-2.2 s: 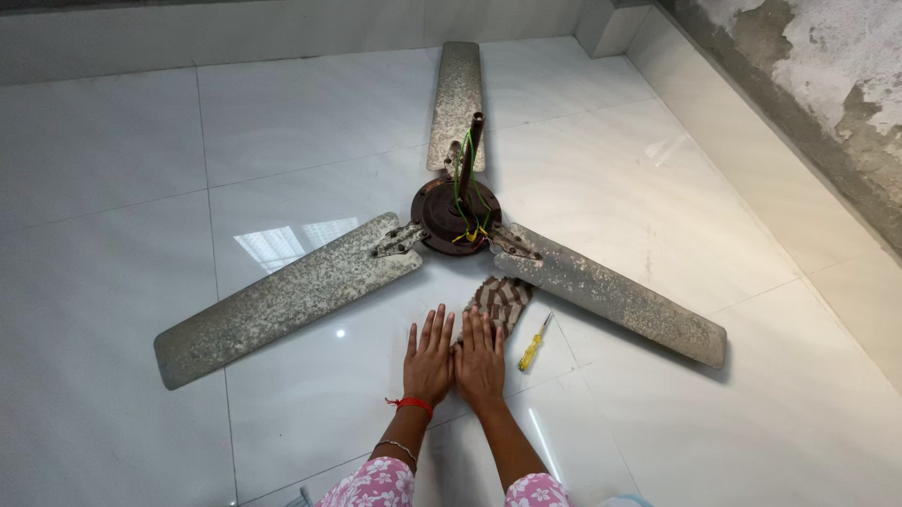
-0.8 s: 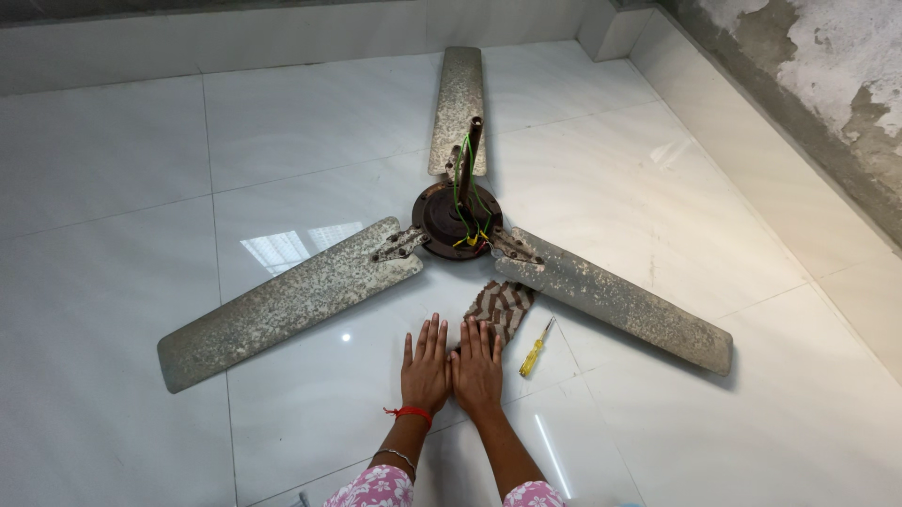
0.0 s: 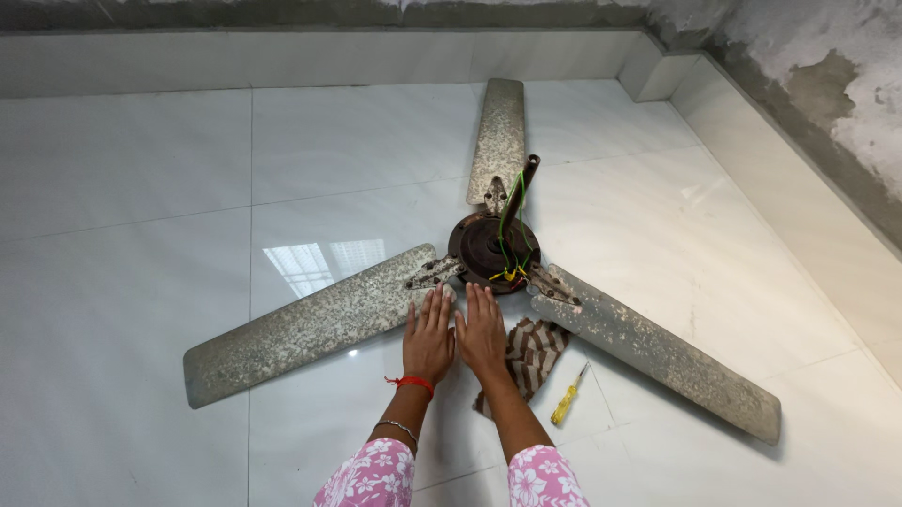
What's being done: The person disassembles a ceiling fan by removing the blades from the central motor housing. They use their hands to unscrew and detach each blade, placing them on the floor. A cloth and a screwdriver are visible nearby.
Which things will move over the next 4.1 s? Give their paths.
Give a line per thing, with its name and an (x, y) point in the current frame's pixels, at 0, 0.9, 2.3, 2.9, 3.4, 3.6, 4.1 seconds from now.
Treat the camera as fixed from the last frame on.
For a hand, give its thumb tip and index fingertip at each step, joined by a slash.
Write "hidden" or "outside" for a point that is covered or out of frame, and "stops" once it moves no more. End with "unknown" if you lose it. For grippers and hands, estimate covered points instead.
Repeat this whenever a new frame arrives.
left hand: (452, 328)/(448, 294) (424, 316)/(449, 279) (423, 319)/(448, 281) (423, 323)/(451, 284) (414, 334)/(435, 295) (442, 331)/(429, 299) (455, 333)/(425, 302)
right hand: (457, 311)/(472, 283) (463, 267)/(469, 266) (463, 274)/(467, 262) (465, 271)/(471, 271) (465, 270)/(474, 267) stops

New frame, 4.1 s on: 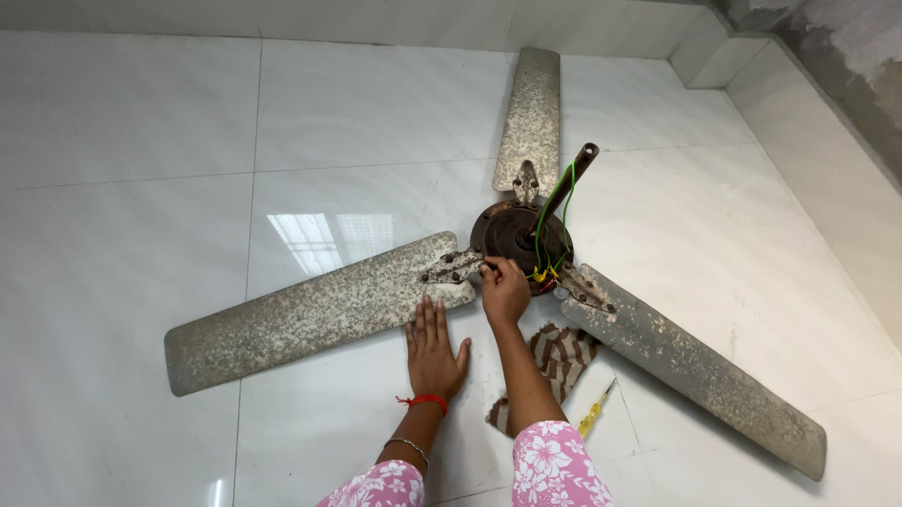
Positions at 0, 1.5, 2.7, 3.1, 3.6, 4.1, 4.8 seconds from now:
small dark screw: (485, 263) (489, 266) (481, 264) (481, 264) (483, 263) (480, 266) (466, 322)
right hand: (484, 267)/(488, 262) (483, 272)/(490, 262) (482, 263)/(487, 262) (474, 265)/(494, 267) (483, 267)/(484, 262) (481, 268)/(487, 271) (469, 328)/(472, 321)

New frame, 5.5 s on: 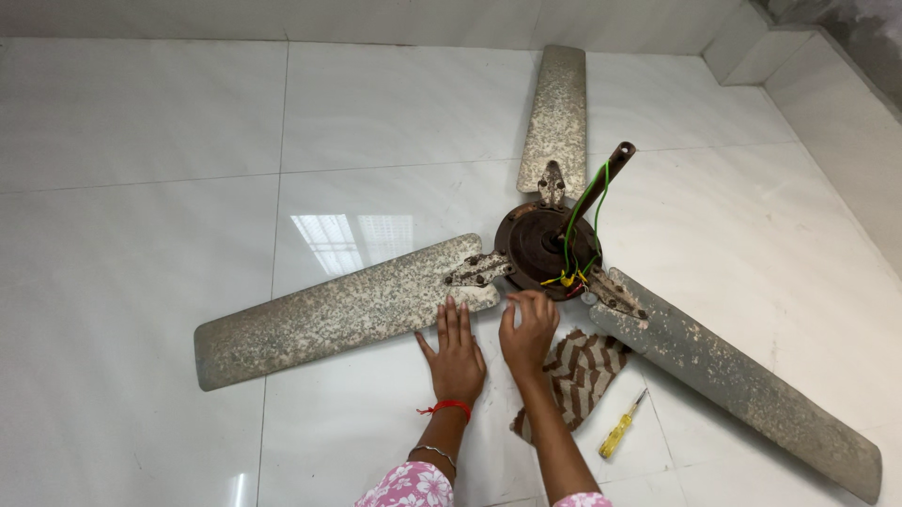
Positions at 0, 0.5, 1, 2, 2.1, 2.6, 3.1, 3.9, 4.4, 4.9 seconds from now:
small dark screw: (494, 341) (496, 372) stops
right hand: (512, 303)/(512, 297) (494, 256)/(507, 253) (497, 260)/(507, 251) (500, 259)/(504, 254) (496, 259)/(506, 257) (491, 258)/(507, 257) (494, 256)/(508, 257) (497, 253)/(507, 254) stops

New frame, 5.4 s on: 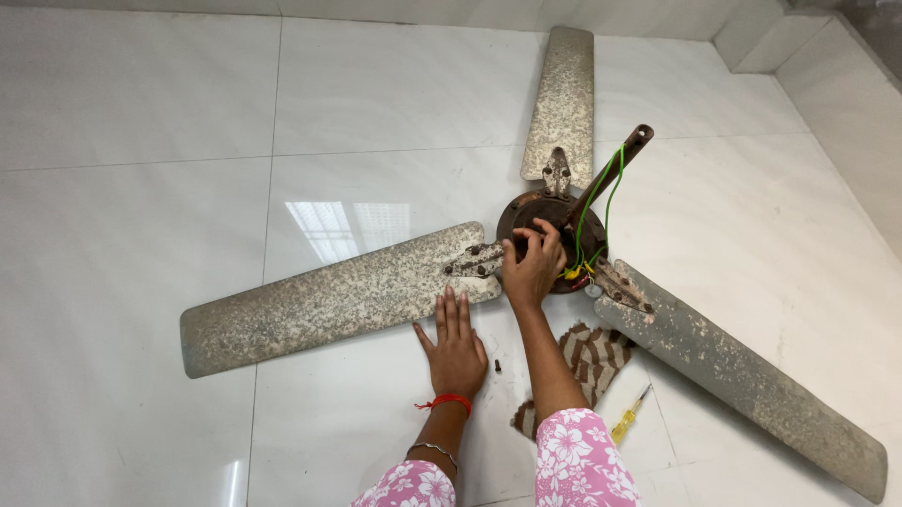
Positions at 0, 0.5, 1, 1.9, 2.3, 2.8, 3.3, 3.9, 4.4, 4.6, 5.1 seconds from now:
speckled grey fan blade: (341, 299) (341, 299) (341, 299) (341, 299) (341, 299) (341, 299) (341, 299) (341, 299) (341, 299) (350, 298) (295, 320)
small dark screw: (507, 241) (506, 240) (507, 241) (506, 243) (509, 239) (507, 239) (503, 248) (497, 329) (500, 337) stops
left hand: (472, 337)/(462, 295) (473, 335)/(464, 294) (473, 335)/(463, 294) (473, 335)/(463, 294) (473, 334)/(463, 293) (474, 336)/(463, 294) (486, 327)/(463, 292) (482, 327)/(465, 289) (482, 328)/(464, 290) (476, 328)/(463, 293) (385, 314)/(378, 282)
right hand: (501, 245)/(513, 239) (507, 243)/(509, 240) (506, 243)/(510, 241) (495, 245)/(517, 238) (508, 244)/(511, 238) (509, 239)/(513, 239) (501, 253)/(507, 249) (498, 335)/(499, 328) (502, 326)/(513, 306) (491, 304)/(506, 294) (439, 287)/(436, 290)

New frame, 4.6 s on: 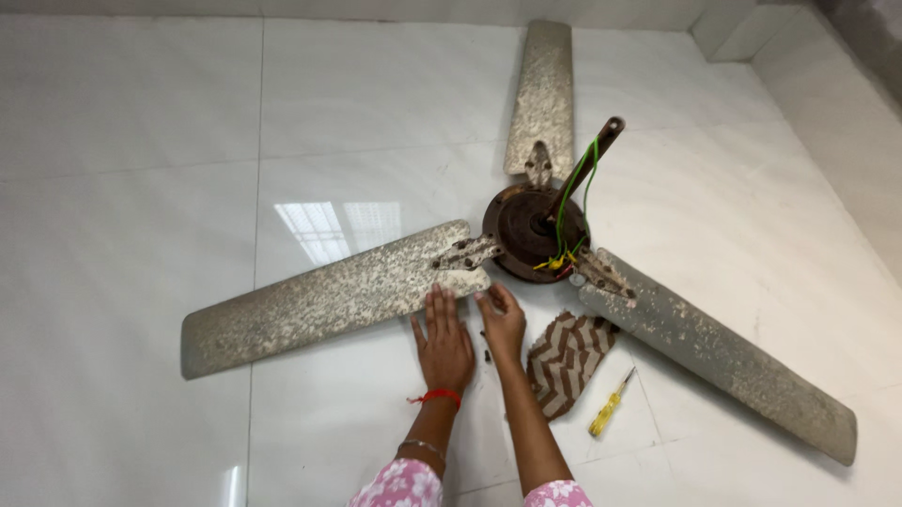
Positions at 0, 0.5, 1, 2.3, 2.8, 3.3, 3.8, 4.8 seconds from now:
speckled grey fan blade: (335, 299) (279, 322) (264, 330) (250, 345) stops
ceiling fan with brown motor housing and rod: (536, 231) (536, 231) (536, 231) (534, 240) (536, 254) (539, 254) (541, 253) (547, 254)
left hand: (462, 324)/(447, 290) (372, 313)/(363, 282) (372, 321)/(357, 286) (543, 280)/(511, 284) (486, 291)/(481, 290) (448, 302)/(447, 305) (482, 326)/(481, 319) (469, 336)/(461, 296)
right hand: (476, 300)/(490, 290) (424, 286)/(421, 288) (432, 286)/(439, 293) (563, 277)/(553, 249) (584, 274)/(564, 249) (584, 275)/(566, 250) (585, 277)/(566, 249) (497, 268)/(508, 269)

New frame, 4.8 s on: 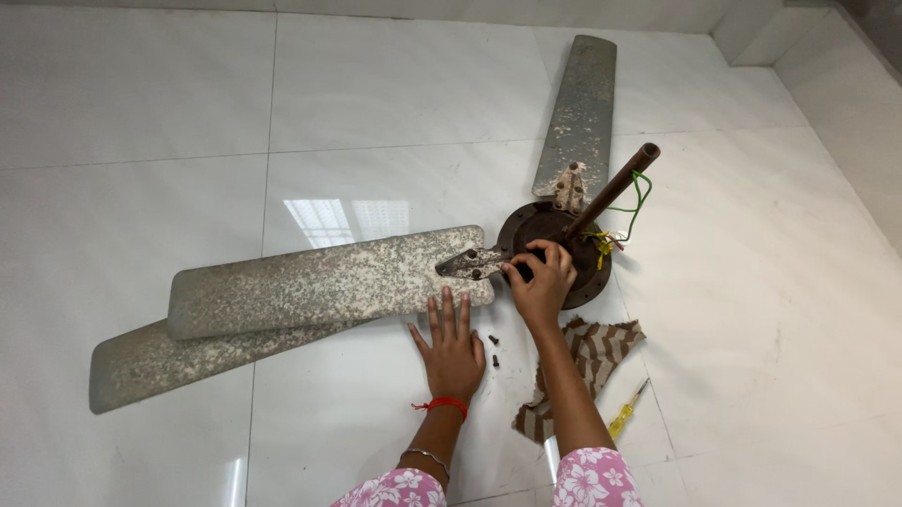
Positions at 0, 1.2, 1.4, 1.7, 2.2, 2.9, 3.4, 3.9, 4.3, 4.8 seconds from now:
right hand: (504, 266)/(516, 266) (508, 264)/(513, 264) (506, 254)/(519, 252) (503, 246)/(509, 245) (503, 252)/(513, 246) (507, 246)/(512, 246) (505, 245)/(516, 252) (508, 245)/(514, 244) (507, 245)/(515, 244) (502, 241)/(519, 245)

